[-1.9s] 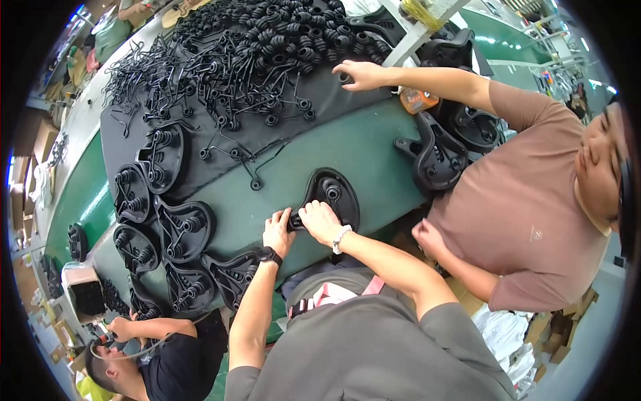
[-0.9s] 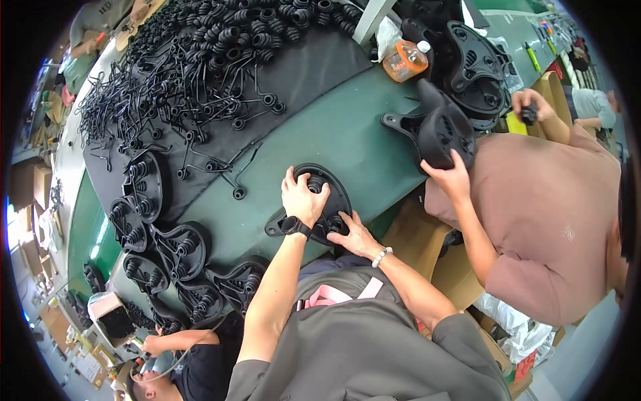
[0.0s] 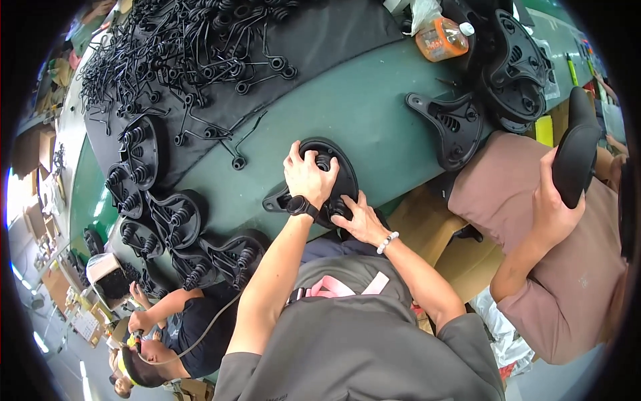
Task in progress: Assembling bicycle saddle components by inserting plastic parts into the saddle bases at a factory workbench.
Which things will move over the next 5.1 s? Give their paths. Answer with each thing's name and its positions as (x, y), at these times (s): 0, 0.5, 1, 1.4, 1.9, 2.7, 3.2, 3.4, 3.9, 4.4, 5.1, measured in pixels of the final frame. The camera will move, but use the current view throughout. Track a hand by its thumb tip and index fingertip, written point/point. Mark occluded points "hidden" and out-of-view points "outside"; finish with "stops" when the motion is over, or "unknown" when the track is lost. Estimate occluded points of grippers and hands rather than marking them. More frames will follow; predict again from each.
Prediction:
black saddle with springs and rail: (320, 183) (320, 183) (318, 180) (318, 183) (313, 189) (308, 193) (257, 199) (263, 188) (254, 188) (248, 195) (242, 198)
left hand: (333, 160)/(314, 152) (331, 159)/(313, 152) (331, 160)/(312, 154) (336, 159)/(307, 144) (334, 179)/(291, 152) (297, 202)/(277, 205) (277, 228)/(259, 219) (250, 251)/(235, 245) (252, 243)/(230, 239) (268, 230)/(238, 222) (284, 200)/(254, 176)
right hand: (333, 220)/(346, 196) (322, 218)/(348, 194) (330, 218)/(348, 196) (331, 215)/(363, 174) (332, 204)/(358, 160) (330, 185)/(353, 151) (290, 185)/(321, 156) (281, 186)/(309, 157) (270, 187)/(300, 158) (262, 195)/(298, 168) (437, 130)/(445, 122)

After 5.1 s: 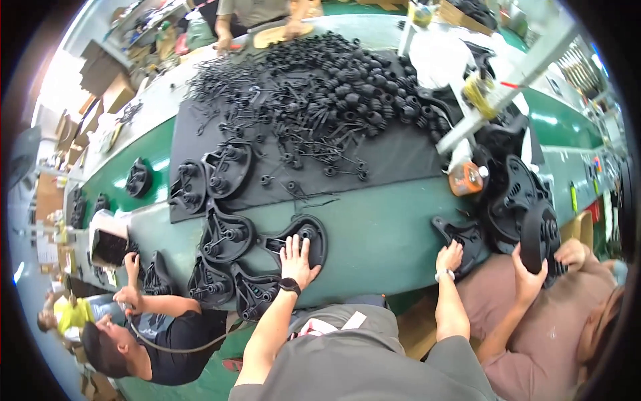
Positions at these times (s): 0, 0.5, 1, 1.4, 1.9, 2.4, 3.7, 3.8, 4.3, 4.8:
black saddle with springs and rail: (298, 246) (300, 244) (300, 252) (308, 245) (270, 235) (170, 233) (175, 237) stops
bare black saddle base: (463, 242) (377, 238) (374, 244) (374, 244) (374, 244) (374, 244) (374, 244) (374, 244) (374, 244) (335, 260)
black wire saddle rail: (306, 200) (306, 200) (306, 200) (306, 200) (306, 200) (306, 200) (306, 200) (313, 198) (388, 182) (386, 203)
left hand: (318, 267)/(305, 238) (319, 265)/(305, 240) (290, 251)/(286, 250) (304, 249)/(287, 249) (263, 245)/(265, 236) (157, 239)/(170, 239) (295, 195)/(285, 188) (304, 177)/(296, 169) (312, 158)/(296, 151) (332, 258)/(324, 248)
right hand: (446, 247)/(453, 241) (358, 259)/(362, 254) (305, 262)/(326, 255) (315, 257)/(333, 246) (288, 261)/(313, 232) (299, 290)/(303, 272) (325, 203)/(325, 212) (321, 207)/(324, 211) (360, 193)/(366, 193) (364, 143)/(376, 134)

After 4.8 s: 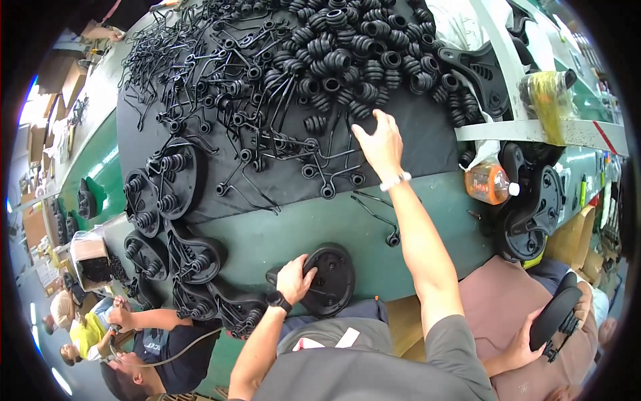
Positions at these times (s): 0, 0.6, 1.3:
black coil spring: (361, 110) (305, 212) (328, 312)
black coil spring: hidden (363, 94) (335, 277)
left hand: (317, 271)/(307, 256) (322, 220)/(296, 196) (339, 315)/(336, 299)
right hand: (357, 127)/(376, 112) (360, 136)/(359, 118) (337, 277)/(338, 260)

